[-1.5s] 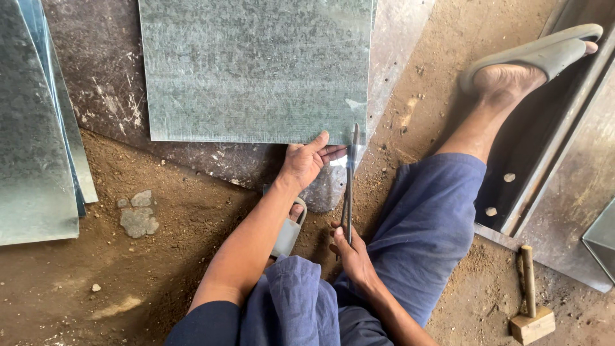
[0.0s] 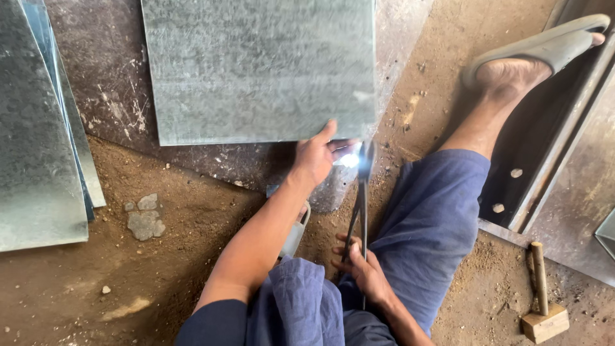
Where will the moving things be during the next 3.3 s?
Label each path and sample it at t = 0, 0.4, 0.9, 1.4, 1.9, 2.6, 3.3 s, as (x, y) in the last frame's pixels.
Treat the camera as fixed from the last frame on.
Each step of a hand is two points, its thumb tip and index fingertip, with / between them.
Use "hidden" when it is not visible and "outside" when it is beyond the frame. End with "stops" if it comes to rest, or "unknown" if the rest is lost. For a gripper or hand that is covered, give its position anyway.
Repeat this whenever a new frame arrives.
galvanized metal sheet: (261, 65) (305, 40) (310, 43) (318, 50) (323, 57) (321, 54) (245, 40)
long-handled tin snips: (361, 207) (369, 193) (325, 198) (327, 199) (316, 194) (314, 192) (327, 207)
left hand: (333, 121)/(342, 121) (327, 140)/(334, 128) (246, 127)/(246, 132) (273, 141)/(276, 148) (276, 144)/(275, 146) (277, 144)/(270, 138) (239, 110)/(241, 110)
right hand: (356, 244)/(340, 237) (359, 235)/(346, 225) (339, 241)/(345, 245) (345, 241)/(339, 241) (332, 232)/(329, 222) (332, 230)/(345, 243) (337, 245)/(329, 256)

